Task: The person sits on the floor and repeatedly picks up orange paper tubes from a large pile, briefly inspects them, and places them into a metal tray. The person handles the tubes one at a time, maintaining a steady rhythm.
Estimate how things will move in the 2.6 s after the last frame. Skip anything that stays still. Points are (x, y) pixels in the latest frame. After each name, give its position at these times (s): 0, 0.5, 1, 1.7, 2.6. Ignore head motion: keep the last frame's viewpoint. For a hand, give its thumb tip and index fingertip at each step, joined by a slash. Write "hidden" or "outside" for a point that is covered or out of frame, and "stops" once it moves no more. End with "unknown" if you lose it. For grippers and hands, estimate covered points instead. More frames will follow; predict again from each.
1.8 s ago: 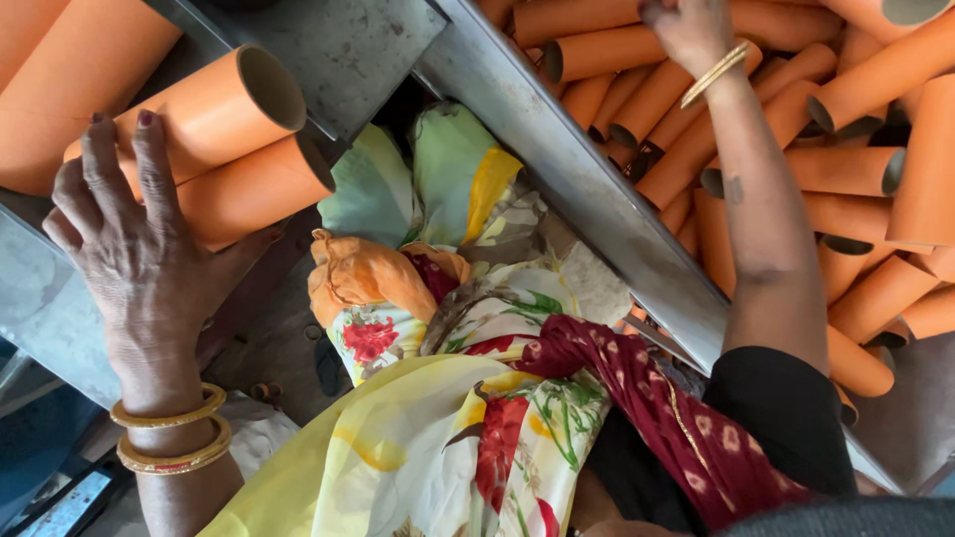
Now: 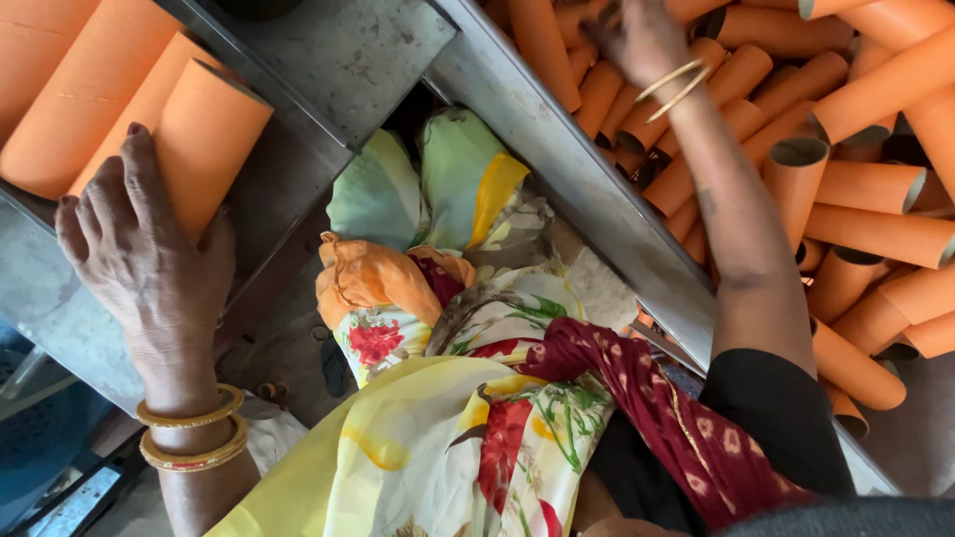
orange paper tube: (142, 119) (107, 96) (179, 46) hidden hidden
orange paper tube: (201, 149) (201, 132) (266, 96) stops
orange paper tube: (540, 48) (532, 35) (540, 65) (231, 151) (143, 147)
left hand: (208, 224)/(134, 146) (223, 204)/(135, 137) (401, 225)/(363, 156) (240, 220)/(193, 144) (307, 238)/(206, 162)
right hand: (581, 24)/outside (539, 78)/(571, 32) (638, 135)/(661, 60) (713, 185)/(765, 150) unknown

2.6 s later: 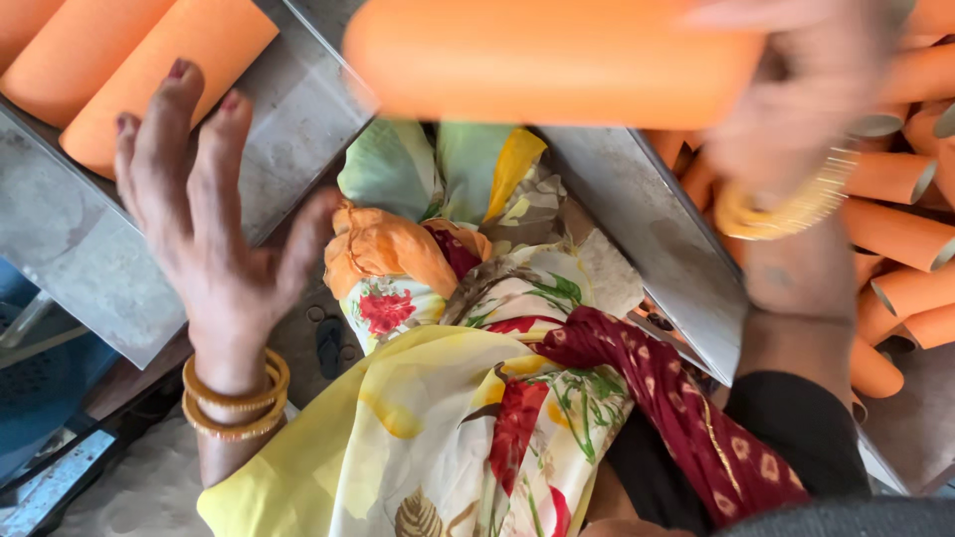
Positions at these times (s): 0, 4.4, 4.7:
orange paper tube: hidden (286, 115) (255, 104)
left hand: (330, 195)/(235, 104) (272, 186)/(214, 106) (246, 192)/(192, 119)

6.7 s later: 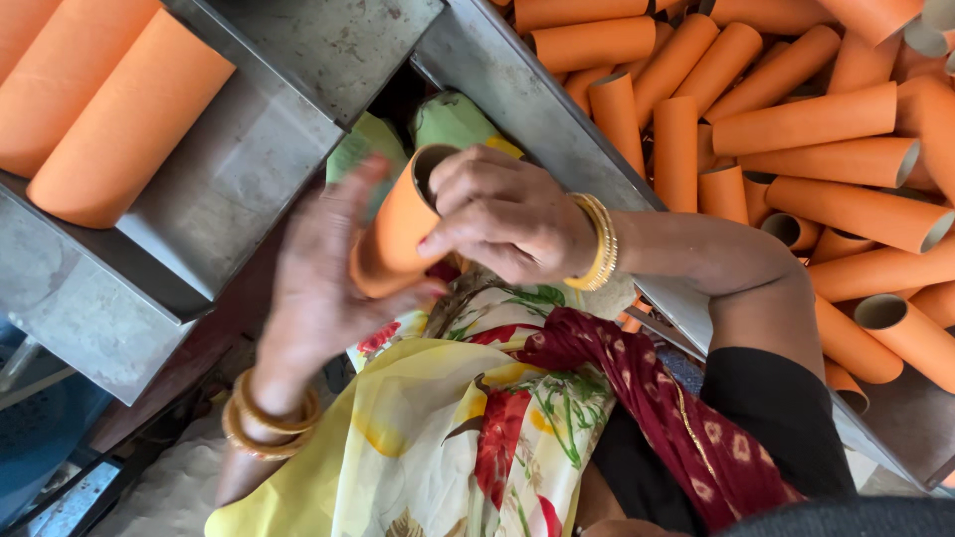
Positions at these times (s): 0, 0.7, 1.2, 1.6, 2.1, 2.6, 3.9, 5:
orange paper tube: (403, 224) (207, 161) (216, 139) (158, 105) (105, 104) (105, 104) hidden hidden
orange paper tube: (616, 127) (616, 127) (616, 127) (616, 119) (630, 70) (424, 243) (66, 96) (66, 96)
orange paper tube: (676, 157) (676, 157) (676, 157) (666, 166) (656, 118) (496, 172) (201, 143) (125, 104)
left hand: (432, 298)/(376, 179) (212, 221)/(135, 143) (227, 201)/(142, 127) (219, 211)/(139, 142) (240, 196)/(180, 139) (416, 256)/(378, 175) (243, 199)/(140, 110) (207, 169)/(116, 97)
right hand: (439, 241)/(431, 244) (488, 304)/(473, 293) unknown

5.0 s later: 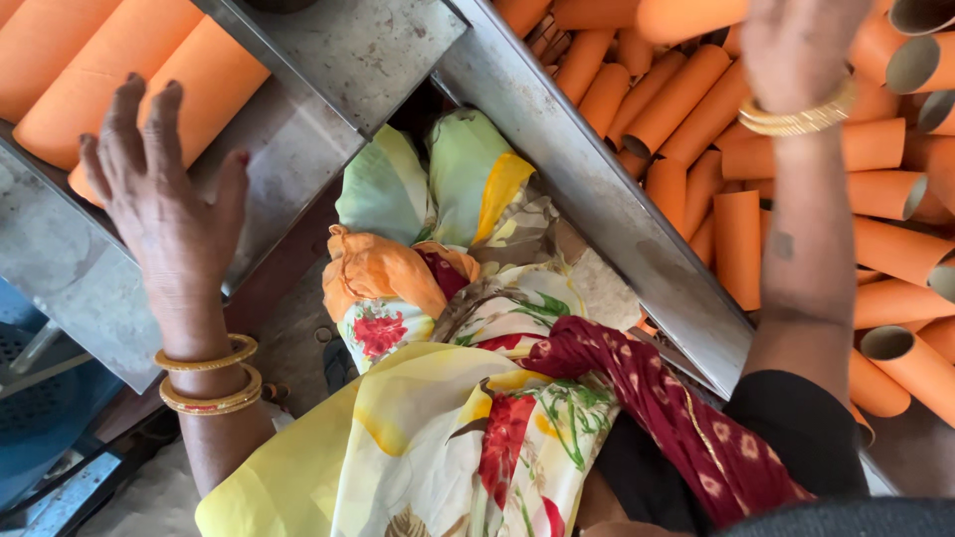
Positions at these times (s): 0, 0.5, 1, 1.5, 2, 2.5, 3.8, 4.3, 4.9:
orange paper tube: (182, 101) (112, 84) (112, 84) (112, 84) hidden hidden hidden hidden hidden
orange paper tube: hidden (429, 181) (186, 97) (186, 126) (186, 126) hidden hidden hidden hidden
orange paper tube: hidden (474, 223) (474, 174) (446, 219) (218, 102) hidden (246, 63) hidden hidden
orange paper tube: hidden hidden hidden hidden hidden hidden (565, 236) (225, 84) (282, 27)
orange paper tube: hidden hidden hidden hidden hidden hidden (600, 219) (531, 227) (360, 155)
left hand: (245, 166)/(171, 95) (400, 235)/(373, 131) (194, 169)/(122, 85) (425, 268)/(408, 163) (217, 182)/(153, 103) unknown

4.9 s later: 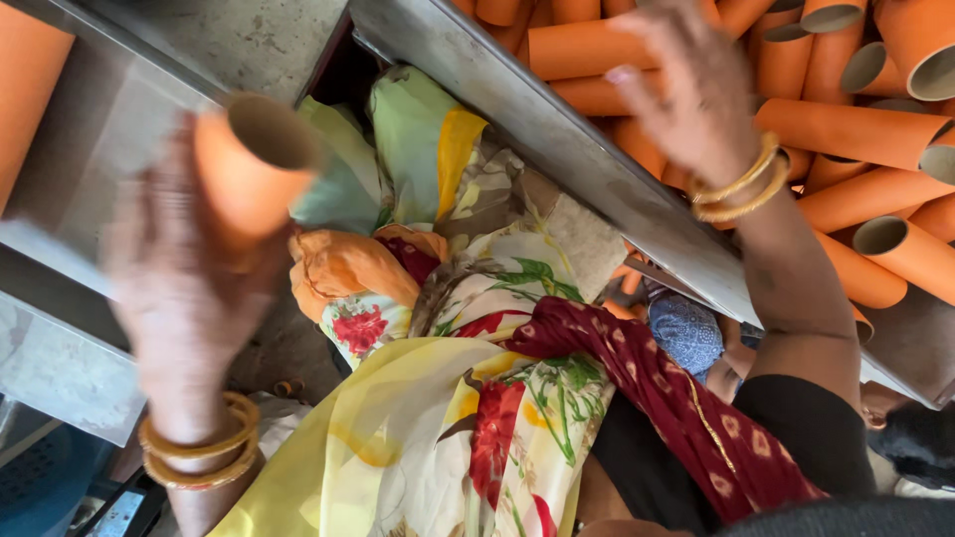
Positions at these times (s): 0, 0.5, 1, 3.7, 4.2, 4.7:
orange paper tube: (246, 176) (83, 126) (83, 119) hidden hidden hidden
orange paper tube: (597, 48) (599, 46) (665, 8) (93, 145) hidden hidden
orange paper tube: hidden hidden hidden (467, 240) (249, 175) (79, 125)
left hand: (285, 221)/(188, 128) (111, 201)/(14, 123) (140, 189)/(54, 118) (424, 264)/(407, 175) unknown
right hand: (622, 85)/(629, 44) (656, 69)/(655, 58) (765, 22)/(778, 20) (494, 295)/(478, 168) (645, 53)/outside outside

